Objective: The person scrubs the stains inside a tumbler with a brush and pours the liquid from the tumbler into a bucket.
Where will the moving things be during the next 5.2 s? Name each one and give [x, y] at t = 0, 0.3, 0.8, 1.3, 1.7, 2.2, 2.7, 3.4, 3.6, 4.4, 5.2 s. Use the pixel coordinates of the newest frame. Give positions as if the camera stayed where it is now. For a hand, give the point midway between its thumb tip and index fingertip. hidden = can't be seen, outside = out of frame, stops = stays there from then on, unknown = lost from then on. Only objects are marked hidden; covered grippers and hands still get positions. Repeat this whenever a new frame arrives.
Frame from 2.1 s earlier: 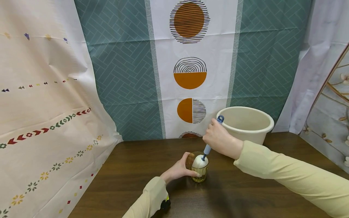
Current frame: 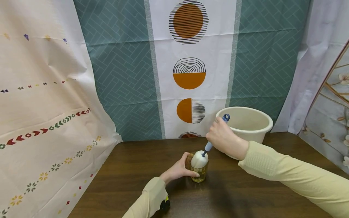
blue-handled sponge brush: [209, 146] [209, 145] [207, 145] [206, 144] [207, 144] [207, 143] [207, 141] [208, 139] [210, 138] [212, 140] [211, 142]
right hand: [213, 136] [213, 135] [209, 138] [208, 135] [209, 134] [211, 133] [210, 131] [214, 130] [215, 129] [217, 130] [216, 133]

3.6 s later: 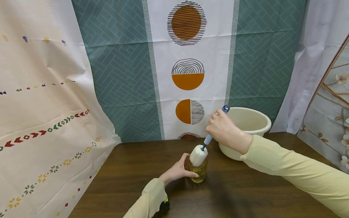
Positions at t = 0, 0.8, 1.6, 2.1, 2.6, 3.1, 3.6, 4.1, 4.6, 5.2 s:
blue-handled sponge brush: [208, 139] [211, 141] [209, 142] [208, 141] [209, 140] [210, 140] [209, 145] [208, 146] [207, 149] [206, 150]
right hand: [214, 129] [215, 130] [215, 133] [214, 133] [215, 131] [216, 132] [214, 137] [212, 137] [210, 140] [210, 142]

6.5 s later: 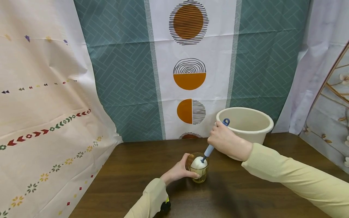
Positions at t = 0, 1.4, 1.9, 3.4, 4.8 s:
blue-handled sponge brush: [209, 150] [209, 147] [208, 148] [209, 145] [212, 141]
right hand: [214, 142] [214, 138] [211, 139] [214, 135] [219, 131]

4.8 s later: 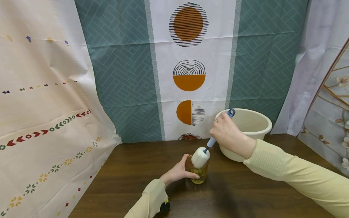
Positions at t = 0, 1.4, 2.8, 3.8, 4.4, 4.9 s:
blue-handled sponge brush: [212, 142] [211, 145] [208, 151] [209, 150] [209, 149] [210, 146]
right hand: [218, 132] [217, 138] [213, 143] [214, 142] [214, 140] [217, 138]

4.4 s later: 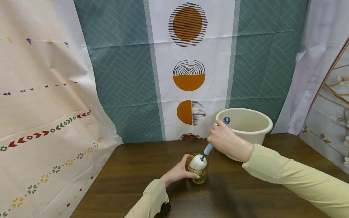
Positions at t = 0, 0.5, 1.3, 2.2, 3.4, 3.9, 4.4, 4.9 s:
blue-handled sponge brush: [209, 148] [210, 146] [211, 146] [210, 147] [213, 142] [216, 144] stops
right hand: [215, 140] [217, 138] [217, 137] [217, 138] [219, 134] [221, 137] [221, 140] [221, 142]

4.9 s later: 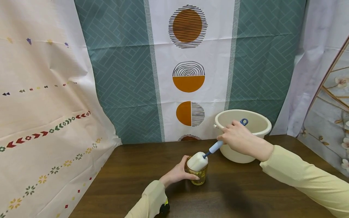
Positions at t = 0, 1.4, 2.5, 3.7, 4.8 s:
blue-handled sponge brush: [216, 147] [228, 154] [258, 161] [267, 176] [267, 177]
right hand: [220, 143] [238, 156] [266, 163] [277, 179] [273, 176]

